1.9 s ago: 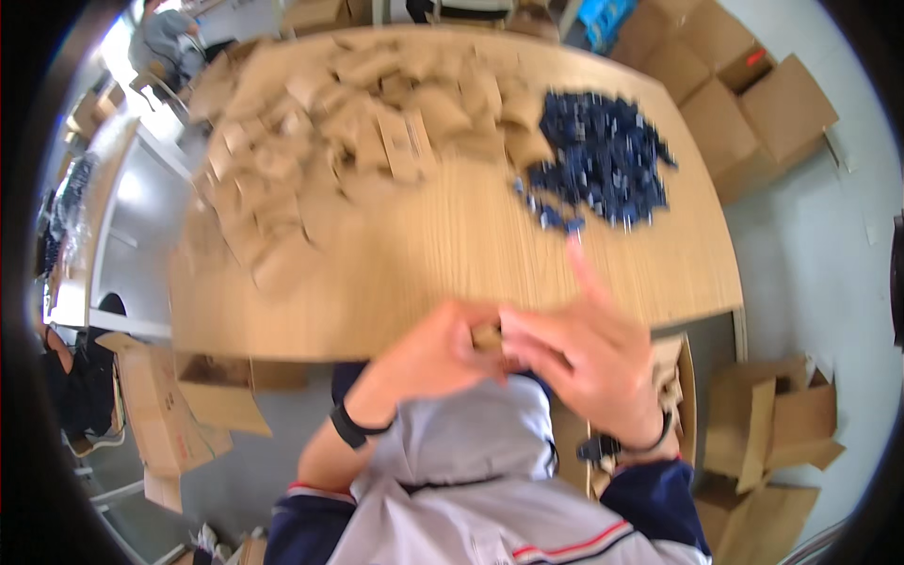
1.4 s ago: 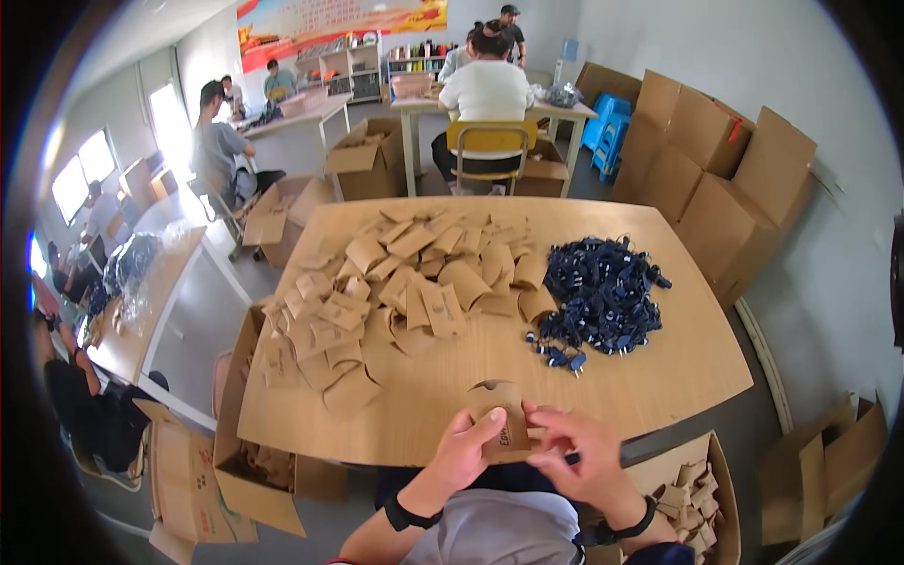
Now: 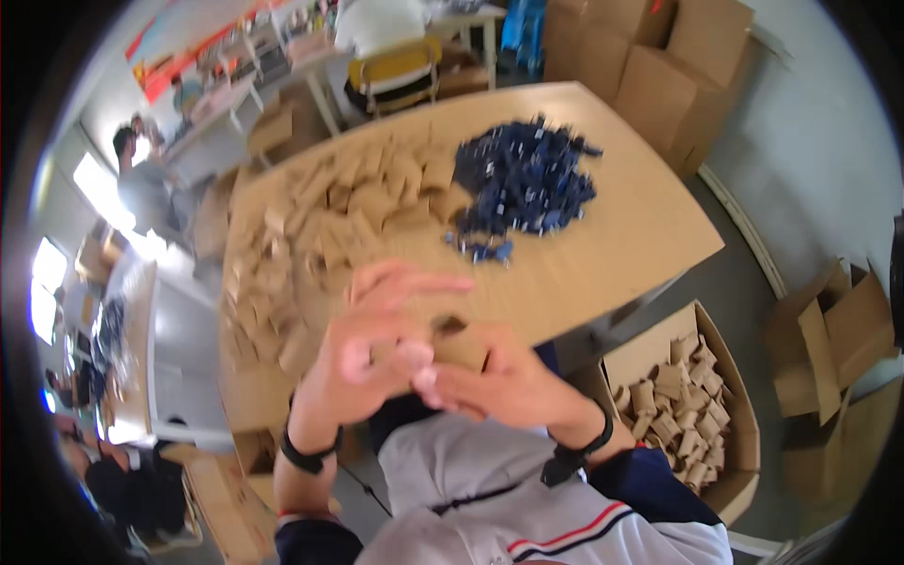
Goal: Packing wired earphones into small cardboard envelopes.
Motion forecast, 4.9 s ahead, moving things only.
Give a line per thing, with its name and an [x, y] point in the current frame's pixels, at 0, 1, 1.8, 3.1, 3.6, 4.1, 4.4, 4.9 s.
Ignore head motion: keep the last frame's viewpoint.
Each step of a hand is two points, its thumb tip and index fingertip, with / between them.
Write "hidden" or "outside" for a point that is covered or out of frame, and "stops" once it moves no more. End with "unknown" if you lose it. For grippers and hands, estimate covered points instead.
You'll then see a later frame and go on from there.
small brown cardboard envelope: [455, 347] [472, 303] [423, 325] [515, 421] [515, 322] [510, 316] [558, 345] hidden
left hand: [445, 357]/[421, 343] [475, 350]/[463, 333] [450, 320]/[437, 284] [504, 393]/[518, 385] [466, 333]/[466, 305] [496, 328]/[500, 311] [495, 356]/[480, 311] [530, 490]/[574, 453]
right hand: [419, 370]/[417, 376] [445, 336]/[436, 297] [476, 337]/[472, 315] [512, 461]/[486, 422] [514, 322]/[481, 336] [524, 329]/[534, 295] [596, 330]/[588, 325] [694, 407]/[693, 402]

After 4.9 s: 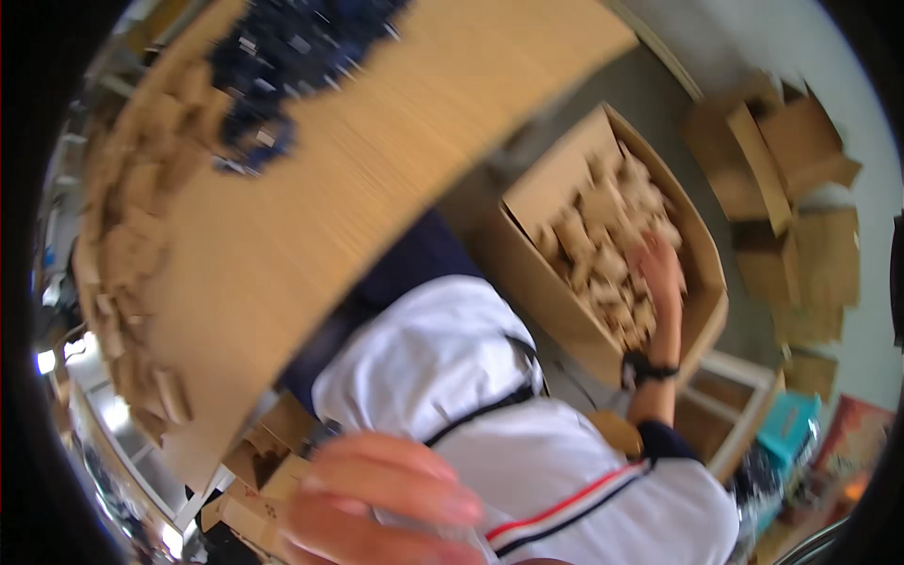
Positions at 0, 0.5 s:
right hand: [636, 244]/[633, 237] [452, 187]/[440, 174]

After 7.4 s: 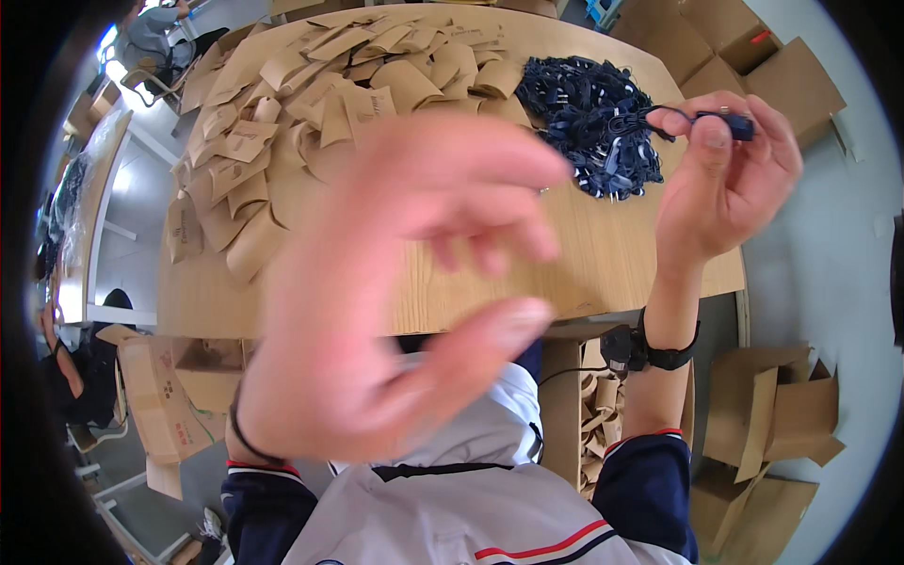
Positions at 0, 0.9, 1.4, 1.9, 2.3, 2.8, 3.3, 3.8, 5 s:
small brown cardboard envelope: [253, 244] [253, 244] [253, 244] [253, 244] [253, 244] [267, 253] [282, 262] [460, 319] [399, 321]
coiled dark blue wired earphones: [706, 126] [654, 62] [633, 126] [536, 312] [479, 352] [487, 284] [539, 113] [566, 263] hidden
right hand: [713, 116]/[725, 91] [759, 58]/[791, 51] [806, 167]/[816, 116] [726, 337]/[724, 271] [474, 396]/[472, 296] [495, 276]/[515, 251] [546, 117]/[547, 43] [598, 329]/[614, 88] [442, 321]/[422, 283]

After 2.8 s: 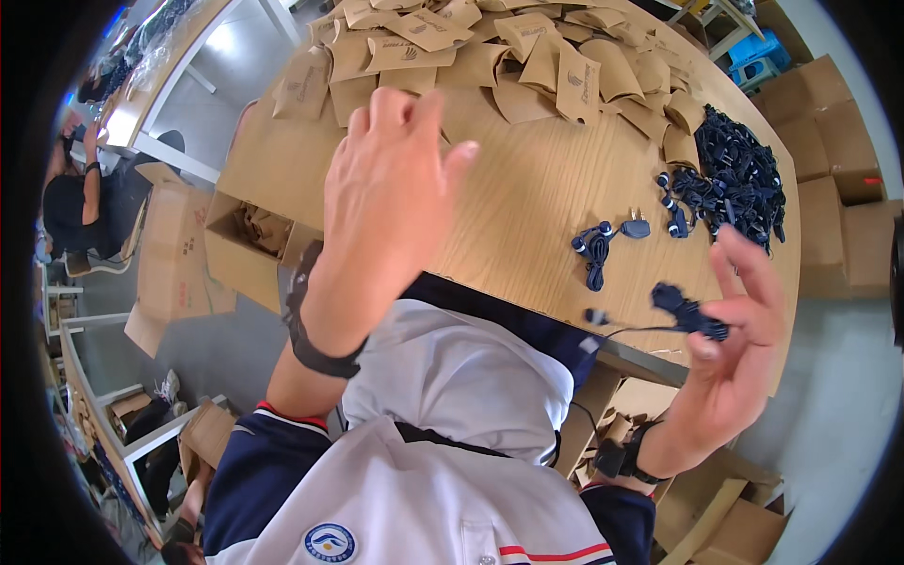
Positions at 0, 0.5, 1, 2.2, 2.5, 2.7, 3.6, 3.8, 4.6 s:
small brown cardboard envelope: [420, 157] [429, 175] [651, 335] [587, 308] [596, 324] [596, 308] [732, 270] [725, 293] [633, 349]
coiled dark blue wired earphones: [684, 314] [803, 219] [843, 358] hidden hidden hidden hidden hidden hidden
left hand: [478, 162]/[453, 125] [408, 197]/[417, 162] [653, 353]/[673, 318] [617, 354]/[622, 337] [608, 341]/[606, 334] [600, 337]/[602, 329] [694, 350]/[743, 261] [693, 391]/[740, 374] [622, 366]/[606, 311]
right hand: [699, 313]/[718, 298] [810, 229]/[827, 177] [848, 398]/[887, 291] [617, 324]/[622, 281] [624, 329]/[635, 298] [626, 314]/[633, 291] [706, 353]/[701, 309] [705, 375]/[721, 339] [577, 372]/[551, 319]

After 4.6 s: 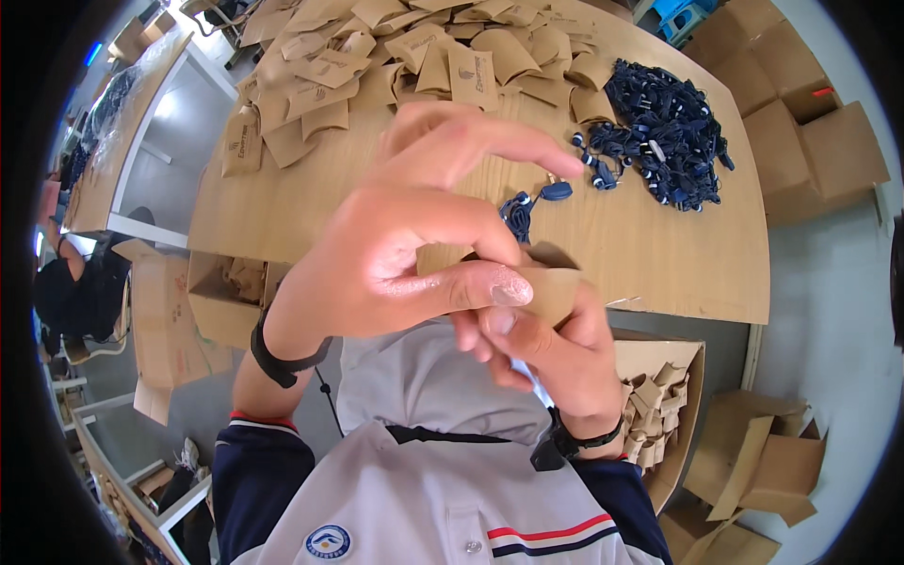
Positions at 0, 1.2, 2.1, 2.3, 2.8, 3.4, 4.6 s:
small brown cardboard envelope: [523, 287] [599, 236] [583, 256] [586, 213] [598, 329] [615, 339] hidden
coiled dark blue wired earphones: [520, 213] [520, 213] [520, 213] [520, 213] [520, 213] [520, 213] [527, 193]
left hand: [521, 306]/[499, 262] [558, 295]/[541, 301] [567, 242]/[580, 227] [568, 248]/[589, 209] [583, 318]/[599, 323] [566, 356]/[597, 307] [496, 272]/[521, 236]
right hand: [493, 325]/[460, 284] [584, 285]/[593, 220] [589, 257]/[586, 236] [595, 259]/[594, 238] [562, 309]/[569, 285] [568, 354]/[541, 307] [582, 230]/[577, 195]

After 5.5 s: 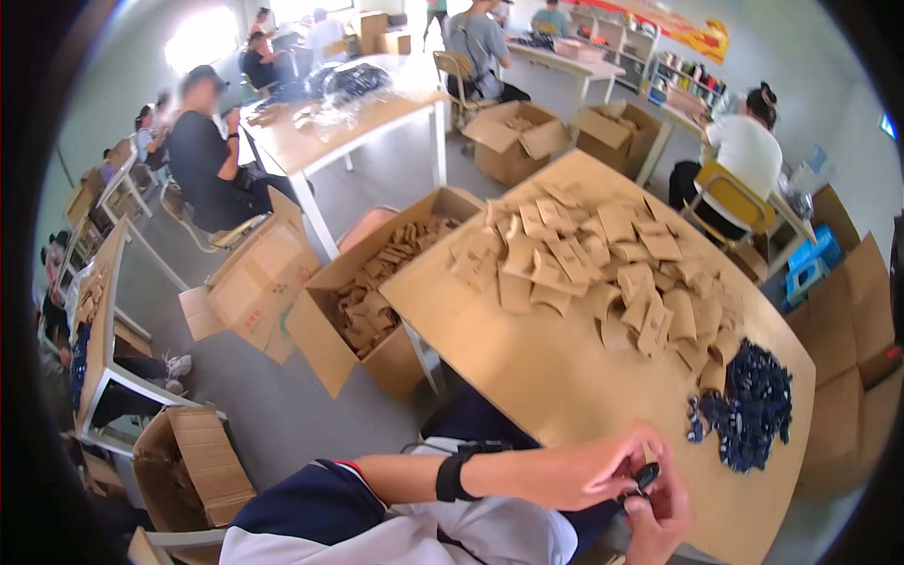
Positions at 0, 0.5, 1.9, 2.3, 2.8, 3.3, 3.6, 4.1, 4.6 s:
coiled dark blue wired earphones: [643, 480] [678, 471] [760, 446] [773, 469] [665, 464] hidden hidden hidden hidden
small brown cardboard envelope: [477, 261] [477, 261] [516, 367] [647, 478] [639, 470] [615, 479] [632, 446] [672, 473] hidden
left hand: [629, 480]/[648, 465] [619, 461]/[631, 459] [517, 379]/[534, 345] [648, 501]/[671, 474] [648, 500]/[663, 484] [608, 500]/[624, 493] [643, 476]/[653, 473] [659, 488]/[680, 438] [669, 467]/[692, 452]
right hand: [635, 494]/[650, 471] [689, 476]/[691, 469] [765, 440]/[784, 426] [780, 474]/[812, 435] [670, 474]/[672, 456] [618, 497]/[624, 480] [664, 496]/[698, 478] [664, 489]/[676, 485] [668, 479]/[679, 466]

